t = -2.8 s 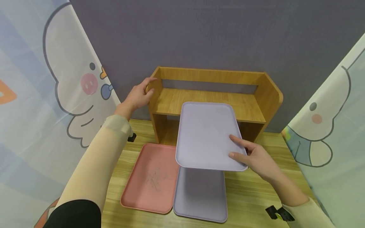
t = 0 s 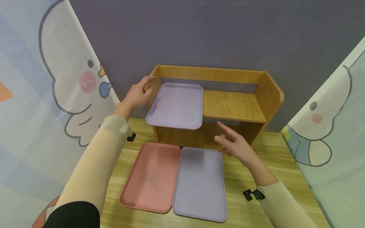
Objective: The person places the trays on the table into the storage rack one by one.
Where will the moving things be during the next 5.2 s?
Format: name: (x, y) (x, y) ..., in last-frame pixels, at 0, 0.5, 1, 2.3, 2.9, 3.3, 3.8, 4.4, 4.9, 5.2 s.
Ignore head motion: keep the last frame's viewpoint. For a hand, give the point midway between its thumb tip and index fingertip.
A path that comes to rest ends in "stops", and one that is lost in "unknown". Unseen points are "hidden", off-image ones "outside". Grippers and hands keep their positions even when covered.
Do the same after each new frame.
lavender tray: (200, 183) (200, 183) (201, 183) (208, 181) (219, 181) (227, 180) (235, 178) (243, 171) (244, 162) (243, 156)
right hand: (217, 132) (225, 178) (220, 196) (223, 192) (235, 192) (246, 191) (256, 189) (269, 184) (271, 175) (268, 168)

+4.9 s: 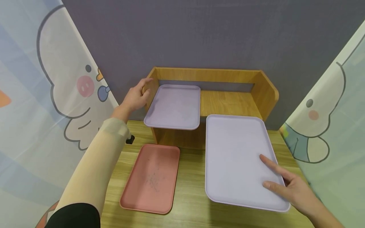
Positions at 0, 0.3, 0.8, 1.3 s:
lavender tray: (241, 160) (239, 154) (239, 135) (234, 119)
right hand: (267, 173) (265, 166) (261, 143) (256, 127)

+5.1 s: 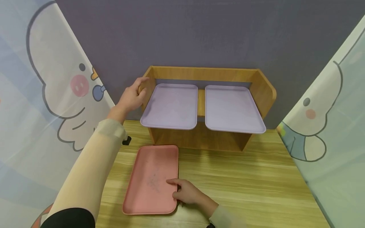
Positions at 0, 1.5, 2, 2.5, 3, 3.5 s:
pink tray: (153, 179) (181, 175) (196, 165) (199, 159) (200, 150) (200, 145)
right hand: (168, 193) (196, 189) (210, 178) (213, 170) (213, 162) (214, 156)

